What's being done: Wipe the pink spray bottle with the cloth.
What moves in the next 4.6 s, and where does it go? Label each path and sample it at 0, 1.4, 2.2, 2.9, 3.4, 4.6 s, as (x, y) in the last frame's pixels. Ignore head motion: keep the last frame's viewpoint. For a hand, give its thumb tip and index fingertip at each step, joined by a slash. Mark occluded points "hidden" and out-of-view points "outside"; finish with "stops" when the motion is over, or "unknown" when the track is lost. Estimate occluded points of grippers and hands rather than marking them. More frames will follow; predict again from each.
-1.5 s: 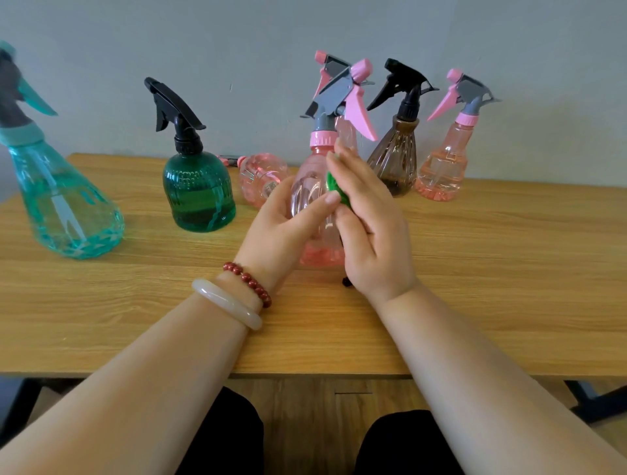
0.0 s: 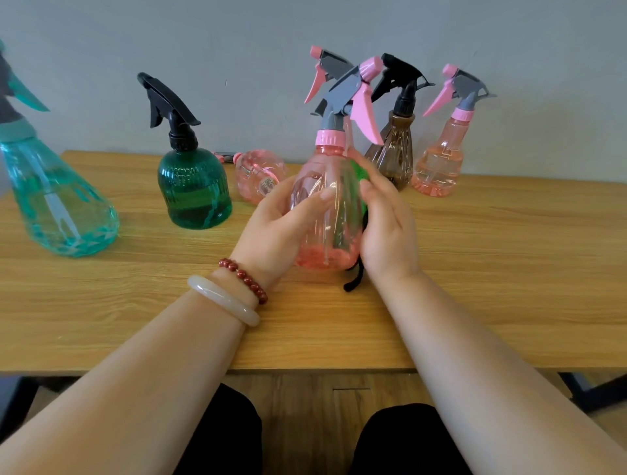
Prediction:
pink spray bottle with pink trigger: (327, 201) (324, 189) (322, 188) (327, 194) (331, 199) (337, 193)
green cloth with black trim: (359, 196) (360, 202) (356, 188) (349, 180) (356, 185) (370, 188)
left hand: (330, 190)/(331, 178) (324, 182)/(328, 174) (314, 182)/(330, 174) (325, 186)/(326, 172) (328, 200)/(337, 187) (314, 207)/(318, 173)
right hand: (359, 183)/(340, 155) (359, 181)/(345, 145) (353, 181)/(346, 145) (352, 180)/(346, 140) (359, 182)/(348, 146) (370, 181)/(360, 142)

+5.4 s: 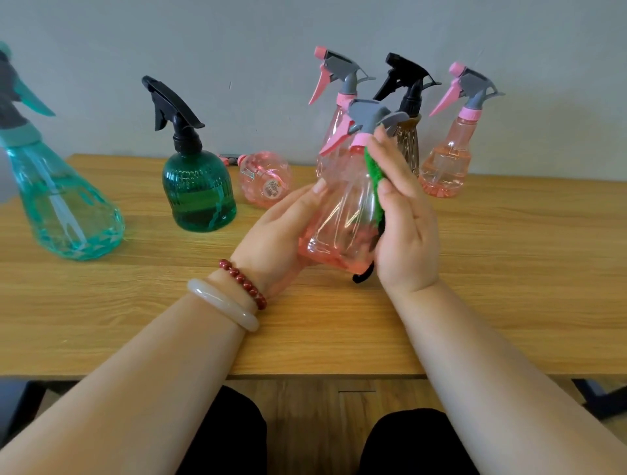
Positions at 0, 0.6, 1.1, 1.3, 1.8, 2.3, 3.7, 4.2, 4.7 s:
pink spray bottle with pink trigger: (347, 206) (347, 207) (344, 207) (336, 199) (334, 193) (341, 200) (330, 191) (349, 204) (352, 203)
green cloth with black trim: (376, 186) (374, 189) (373, 189) (368, 187) (357, 183) (359, 192) (348, 192) (372, 183) (384, 181)
left hand: (330, 183)/(351, 189) (327, 182)/(346, 185) (325, 179)/(350, 185) (317, 171)/(337, 178) (362, 208)/(327, 147) (344, 198)/(331, 152) (314, 178)/(328, 158) (344, 183)/(344, 154) (334, 186)/(346, 167)
right hand: (380, 181)/(368, 145) (381, 185)/(370, 147) (377, 185)/(364, 151) (365, 187)/(358, 148) (360, 187)/(352, 150) (367, 190)/(351, 154) (353, 192)/(347, 153) (379, 187)/(364, 151) (385, 184)/(368, 151)

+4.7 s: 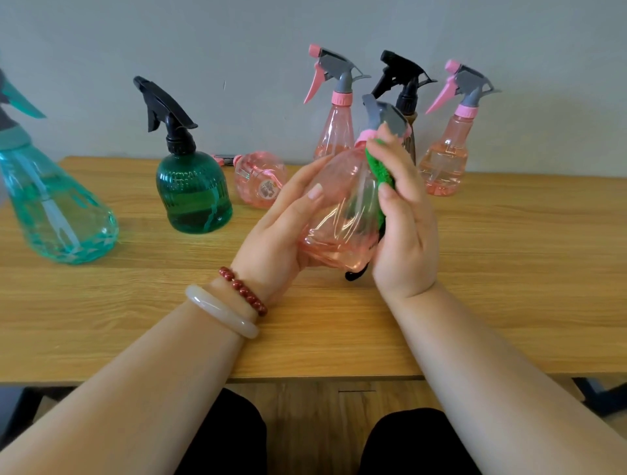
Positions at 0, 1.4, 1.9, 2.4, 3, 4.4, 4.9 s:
pink spray bottle with pink trigger: (348, 204) (346, 209) (340, 207) (306, 184) (341, 208) (341, 181) (331, 187)
green cloth with black trim: (380, 181) (376, 178) (362, 186) (330, 191) (364, 177) (389, 191) (349, 255)
left hand: (329, 186)/(341, 167) (335, 195)/(334, 161) (319, 188)/(329, 160) (282, 178)/(312, 179) (335, 204)/(327, 168) (371, 240)/(343, 117) (365, 219)/(345, 135)
right hand: (381, 184)/(363, 150) (379, 181)/(359, 150) (371, 188)/(350, 156) (335, 204)/(317, 163) (367, 187)/(350, 151) (376, 180)/(371, 142) (378, 160)/(354, 145)

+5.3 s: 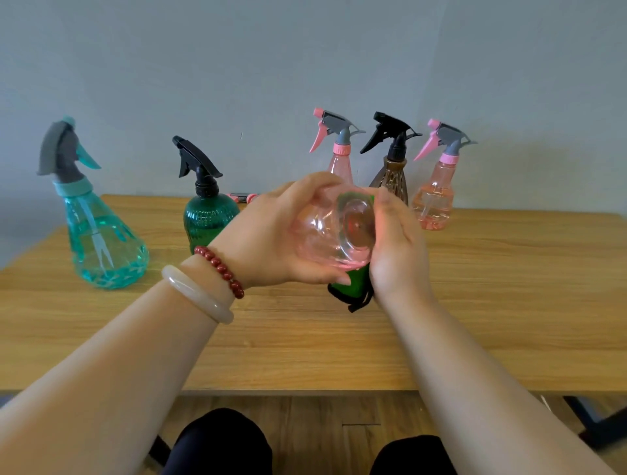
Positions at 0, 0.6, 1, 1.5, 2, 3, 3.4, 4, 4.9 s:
pink spray bottle with pink trigger: (333, 223) (315, 263) (310, 262) (317, 250) (320, 245) (312, 232) (315, 243) (327, 256) (330, 273)
green cloth with black trim: (353, 284) (340, 244) (339, 255) (351, 253) (362, 258) (353, 255) (357, 265) (370, 264) (364, 260)
left hand: (349, 281)/(340, 182) (356, 312)/(331, 203) (361, 310)/(330, 206) (366, 295)/(333, 197) (376, 297)/(334, 200) (368, 269)/(332, 191) (372, 286)/(330, 192) (376, 313)/(344, 204) (379, 339)/(350, 218)
right hand: (380, 190)/(350, 194) (348, 248)/(339, 214) (349, 266)/(339, 227) (355, 245)/(346, 209) (368, 248)/(351, 210) (367, 248)/(350, 202) (367, 264)/(356, 217) (377, 253)/(360, 208) (364, 246)/(342, 205)

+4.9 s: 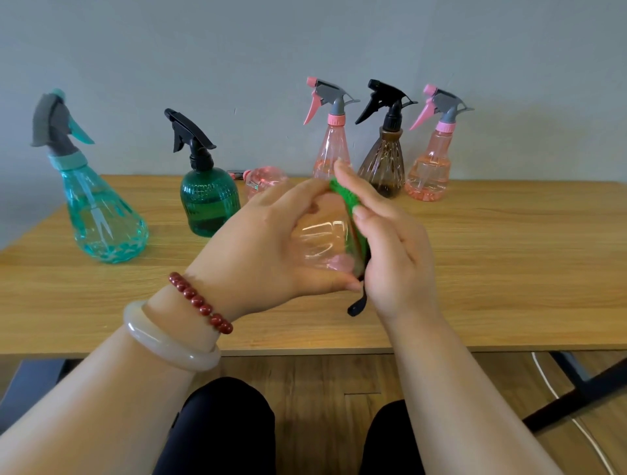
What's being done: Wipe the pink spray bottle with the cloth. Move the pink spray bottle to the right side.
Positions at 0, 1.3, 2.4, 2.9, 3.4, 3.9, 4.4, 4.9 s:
pink spray bottle with pink trigger: (321, 233) (316, 210) (321, 217) (315, 224) (332, 192) (288, 195) (307, 209) (303, 212)
green cloth with black trim: (355, 220) (358, 214) (352, 196) (358, 261) (354, 260) (357, 247) (363, 207) (346, 233)
left hand: (367, 289)/(341, 180) (368, 260)/(334, 163) (362, 266)/(334, 164) (347, 283)/(330, 170) (346, 239)/(265, 139) (316, 199)/(289, 165) (330, 222)/(289, 162) (303, 223)/(278, 182)
right hand: (354, 206)/(332, 167) (357, 197)/(340, 164) (366, 175)/(341, 132) (315, 225)/(328, 173) (359, 200)/(374, 181) (318, 228)/(335, 193) (337, 199)/(344, 182) (330, 231)/(333, 202)

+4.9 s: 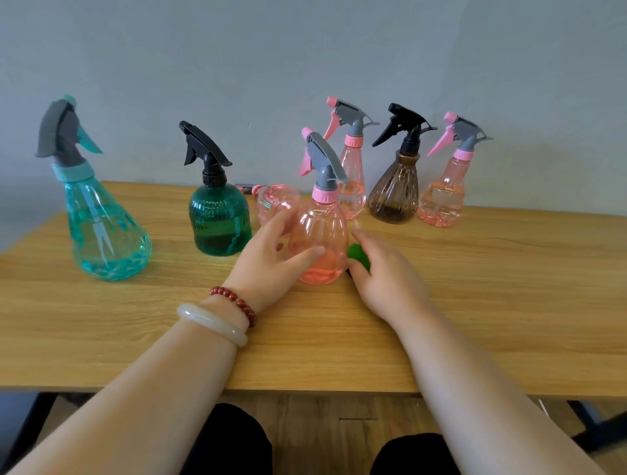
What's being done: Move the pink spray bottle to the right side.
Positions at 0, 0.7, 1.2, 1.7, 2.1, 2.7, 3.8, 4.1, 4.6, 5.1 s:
pink spray bottle with pink trigger: (321, 235) (312, 223) (320, 214) (353, 209) (357, 208) (357, 208) (359, 209) (360, 210) (353, 209) (351, 208)
green cloth with black trim: (359, 257) (359, 259) (365, 272) stops
pink spray bottle with coral trigger: (276, 205) (276, 205) (276, 205) (276, 205) (300, 206) (290, 223) (275, 230) (278, 221) (273, 222) (261, 220)
left hand: (321, 248)/(296, 203) (307, 241)/(284, 199) (285, 235)/(286, 206) (301, 208)/(291, 171) (311, 215)/(305, 181) (311, 223)/(305, 209) (287, 232)/(271, 205) (292, 229)/(266, 193) (299, 229)/(245, 179) (281, 230)/(238, 188)
right hand: (347, 255)/(350, 225) (329, 251)/(344, 226) (302, 212)/(332, 179) (345, 205)/(372, 177) (352, 202)/(380, 173) (349, 204)/(378, 176) (350, 205)/(381, 178) (355, 209)/(378, 181) (348, 204)/(374, 179) (337, 217)/(370, 179)

